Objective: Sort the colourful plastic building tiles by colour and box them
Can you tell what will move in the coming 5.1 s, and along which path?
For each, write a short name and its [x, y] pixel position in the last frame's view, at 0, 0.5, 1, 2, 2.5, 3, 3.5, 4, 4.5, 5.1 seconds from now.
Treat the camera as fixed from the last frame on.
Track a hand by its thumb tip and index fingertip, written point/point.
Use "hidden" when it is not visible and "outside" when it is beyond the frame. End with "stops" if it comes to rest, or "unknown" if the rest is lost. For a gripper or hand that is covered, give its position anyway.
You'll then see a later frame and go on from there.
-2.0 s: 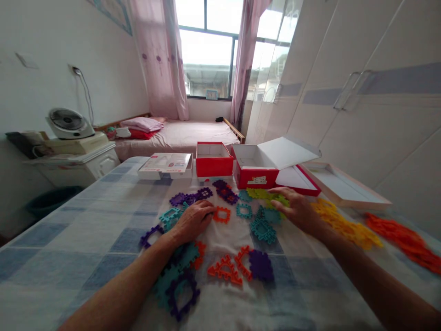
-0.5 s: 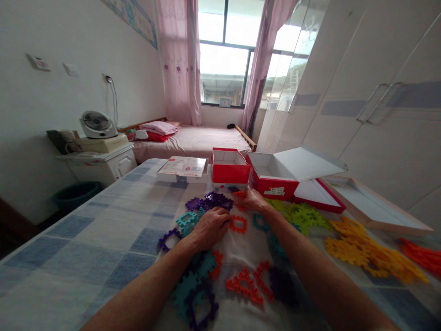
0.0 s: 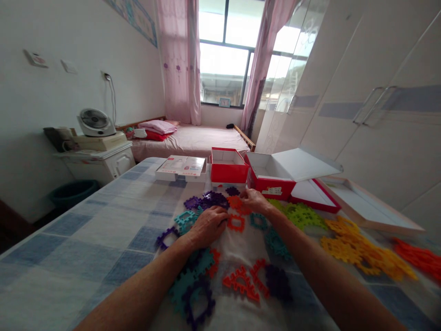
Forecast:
bunch of orange tiles: [238, 203] [238, 205] [239, 213] [254, 222] outside hidden hidden hidden hidden hidden
bunch of orange triangle tiles: [245, 282] [245, 282] [245, 282] [245, 282] [245, 282] [245, 282] [245, 282] [234, 274] [227, 279] [303, 241]
left hand: [226, 221]/[233, 220] [226, 222]/[233, 222] [195, 191]/[200, 187] [191, 194]/[192, 194] stops
right hand: [241, 200]/[241, 200] [236, 196]/[237, 197] [242, 208]/[243, 205] [254, 226]/[249, 214] outside [373, 248]/[367, 235] [261, 283]/[253, 257] [240, 285]/[229, 262] [235, 285]/[229, 275] [318, 244]/[307, 227]

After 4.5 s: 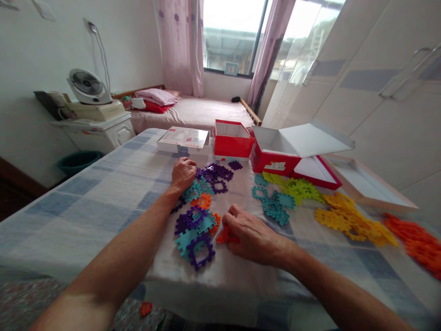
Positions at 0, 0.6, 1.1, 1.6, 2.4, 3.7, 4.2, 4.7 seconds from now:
bunch of orange triangle tiles: [226, 236] [300, 209] hidden hidden hidden hidden hidden hidden
bunch of teal tiles: [198, 189] [198, 189] [198, 189] [198, 189] [198, 189] [198, 189] [197, 189] [214, 187]
right hand: [234, 241]/[228, 233] [314, 211]/[307, 197] unknown

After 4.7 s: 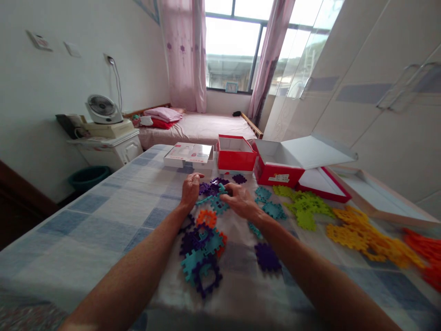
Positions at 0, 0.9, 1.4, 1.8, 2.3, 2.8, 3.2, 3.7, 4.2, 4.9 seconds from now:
teal tile: [203, 200] [201, 205] [214, 194] [263, 204] hidden hidden hidden hidden hidden hidden
orange square frame tile: [207, 218] [207, 218] [207, 218] [207, 218] [204, 215] [233, 217] [214, 265] [231, 253] [232, 244] [364, 220]
small orange tile: [222, 243] [222, 243] [222, 243] [222, 243] [222, 243] [222, 243] [219, 239] [215, 235] [214, 225] [360, 215]
purple square frame tile: [207, 276] [207, 276] [207, 276] [207, 276] [207, 276] [207, 276] [207, 276] [212, 243] [211, 226] [230, 258]
purple square frame tile: [201, 235] [201, 235] [201, 235] [201, 235] [203, 224] [212, 220] stops
right hand: [224, 196]/[222, 195] [205, 214]/[202, 204] [218, 203]/[216, 202] [264, 206]/[259, 199] [206, 219]/[198, 213] [237, 214]/[231, 213] [217, 261]/[210, 261] [217, 239]/[222, 229] [220, 229]/[226, 225] [382, 216]/[372, 215]

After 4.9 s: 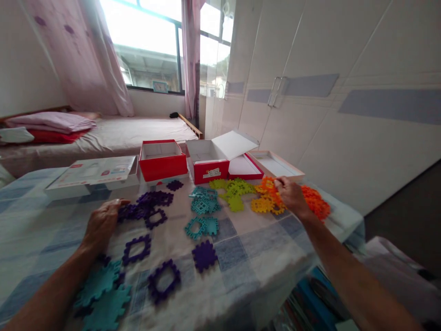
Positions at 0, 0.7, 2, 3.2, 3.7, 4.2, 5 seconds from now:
solid teal square tile: [99, 282] [99, 282] [133, 232] hidden hidden hidden hidden
solid teal square tile: [108, 308] [108, 308] [108, 308] [108, 308] [138, 284] hidden hidden
pile of purple tiles: [147, 206] [147, 206] [147, 206] [147, 206] [147, 206] [147, 206] [155, 218]
left hand: [120, 201]/[130, 204] [121, 197]/[135, 200] [109, 193]/[128, 198] [115, 194]/[130, 200] [123, 195]/[136, 201] [125, 184]/[137, 188] [149, 259]/[140, 224]
right hand: [275, 182]/[272, 183] [269, 184]/[266, 179] [152, 226]/[148, 223] [159, 254]/[151, 237] [140, 298]/[140, 266] [204, 257]/[202, 241] [180, 211]/[174, 200]

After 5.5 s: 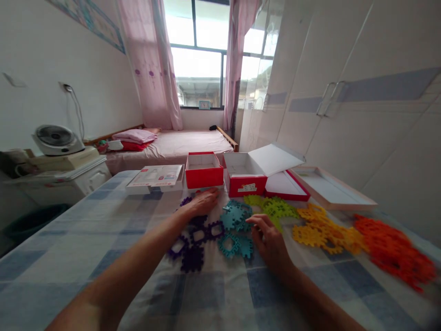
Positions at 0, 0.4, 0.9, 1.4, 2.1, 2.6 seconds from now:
pile of purple tiles: [195, 226] [191, 228] [186, 223] [192, 225] stops
left hand: [218, 200]/[223, 196] [215, 207]/[220, 207] [219, 240]/[217, 226] [203, 229]/[200, 219] [195, 254]/[194, 211] [186, 214]/[177, 202]

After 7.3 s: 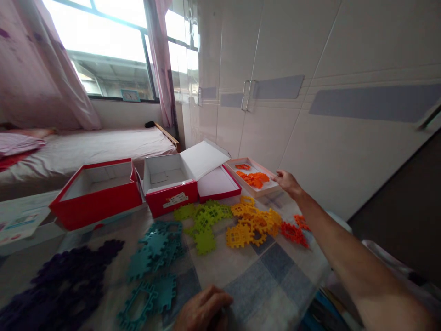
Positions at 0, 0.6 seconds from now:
right hand: [268, 177]/[271, 173] [291, 237]/[290, 226]

